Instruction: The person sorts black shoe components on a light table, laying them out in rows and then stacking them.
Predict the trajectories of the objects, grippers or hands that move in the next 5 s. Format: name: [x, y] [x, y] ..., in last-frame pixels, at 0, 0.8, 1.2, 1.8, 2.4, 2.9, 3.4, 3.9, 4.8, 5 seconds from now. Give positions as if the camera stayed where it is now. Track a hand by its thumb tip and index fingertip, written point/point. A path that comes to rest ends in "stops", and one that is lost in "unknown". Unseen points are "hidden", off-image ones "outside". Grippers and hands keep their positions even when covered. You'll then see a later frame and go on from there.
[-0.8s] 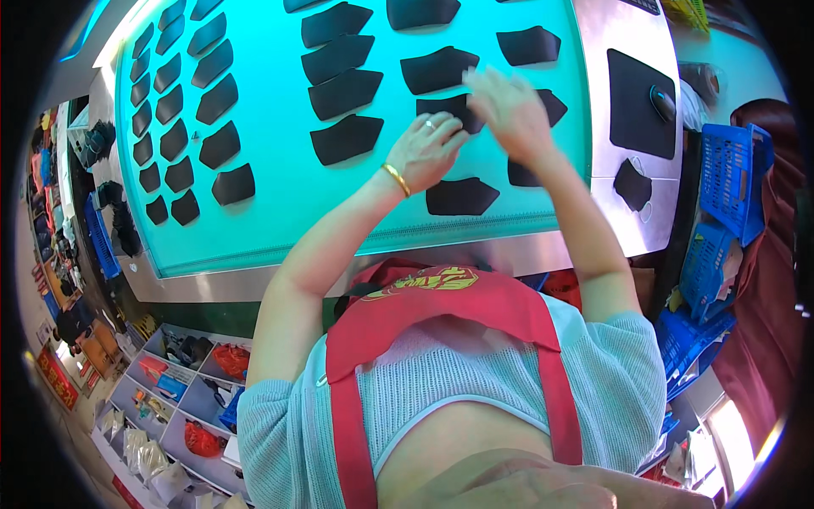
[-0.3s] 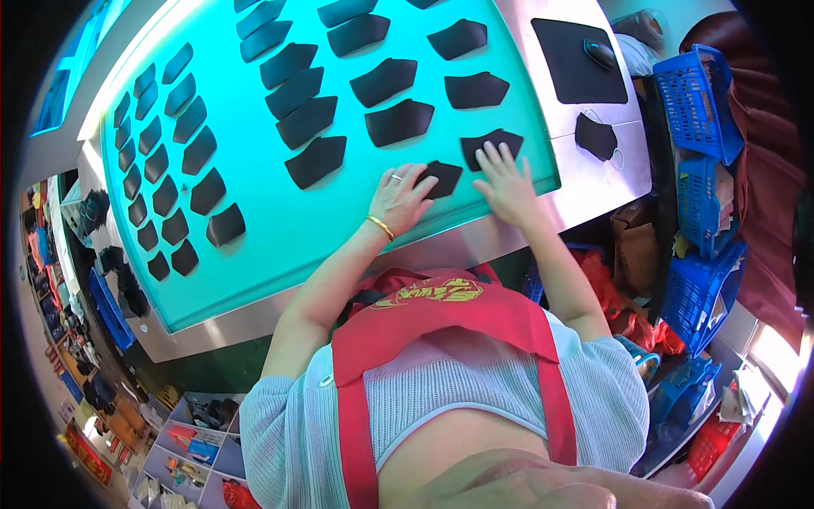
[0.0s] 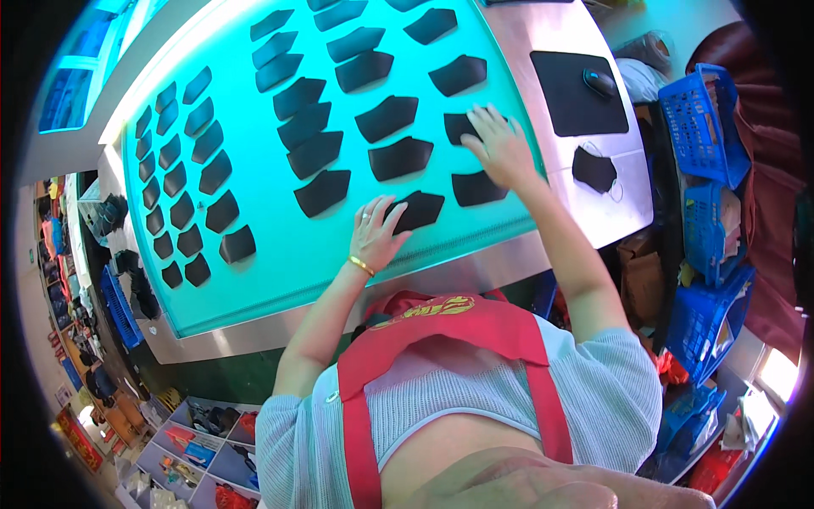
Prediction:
black pointed shoe piece: [322, 192] [322, 192] [322, 192] [327, 189] [336, 196] [336, 196] [340, 210] [356, 209] stops
black pointed shoe piece: [314, 154] [314, 154] [314, 154] [314, 154] [328, 162] [327, 164] [335, 162] stops
left hand: [405, 231]/[404, 205] [386, 267]/[372, 248] [379, 259]/[365, 239] [343, 193]/[326, 178] [333, 161]/[321, 154] [339, 162]/[324, 151] [365, 215]/[350, 204] [399, 234]/[405, 215] [511, 253]/[511, 241] [510, 253]/[514, 243]
right hand: [464, 142]/[472, 112] [390, 15]/outside outside [429, 253]/[412, 226] [439, 233]/[431, 201] [430, 222]/[419, 195] [485, 192]/[476, 176] [568, 205]/[559, 195] [622, 216]/[619, 214] [635, 177]/[629, 176]

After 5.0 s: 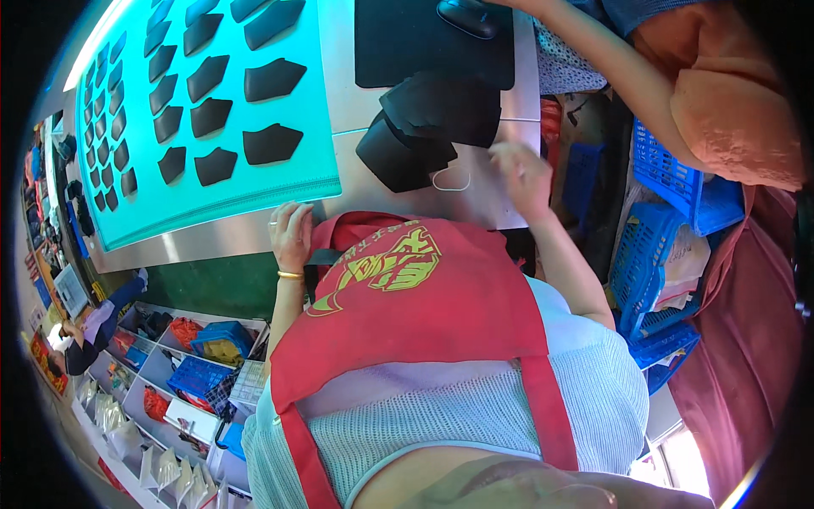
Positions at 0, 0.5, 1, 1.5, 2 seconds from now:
stack of black shoe pieces: [443, 108] [444, 110] [437, 107] [453, 107] [472, 108]
left hand: [308, 214]/[308, 205] [430, 157]/[446, 163] [422, 116]/[456, 142] [433, 109]/[463, 135] [465, 119]/[481, 138]
right hand: [502, 154]/[495, 150] [466, 71]/[465, 55] [441, 93]/[454, 81] [459, 101]/[473, 78] [478, 106]/[480, 83]

